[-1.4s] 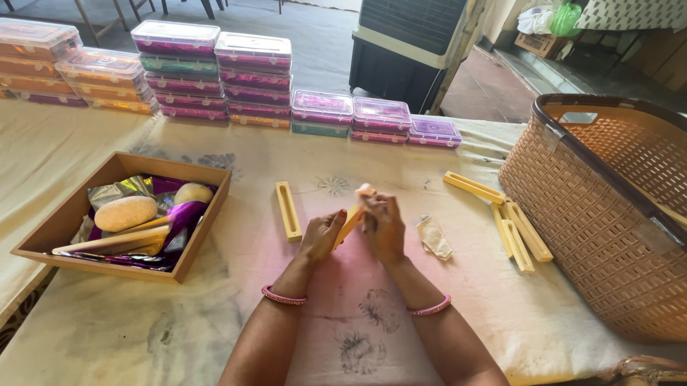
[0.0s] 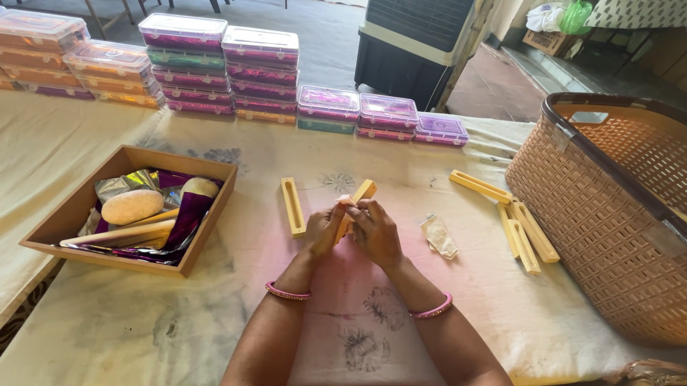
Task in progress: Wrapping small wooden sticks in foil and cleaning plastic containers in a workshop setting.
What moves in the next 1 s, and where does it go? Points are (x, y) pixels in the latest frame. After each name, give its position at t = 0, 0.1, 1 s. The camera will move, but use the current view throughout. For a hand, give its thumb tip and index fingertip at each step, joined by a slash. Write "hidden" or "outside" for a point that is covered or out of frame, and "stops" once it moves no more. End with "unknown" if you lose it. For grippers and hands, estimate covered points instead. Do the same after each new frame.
small pinkish-white wiping cloth: (346, 203) (355, 195) (367, 192)
right hand: (355, 222)/(348, 204) (362, 215)/(356, 197) (363, 213)/(365, 201)

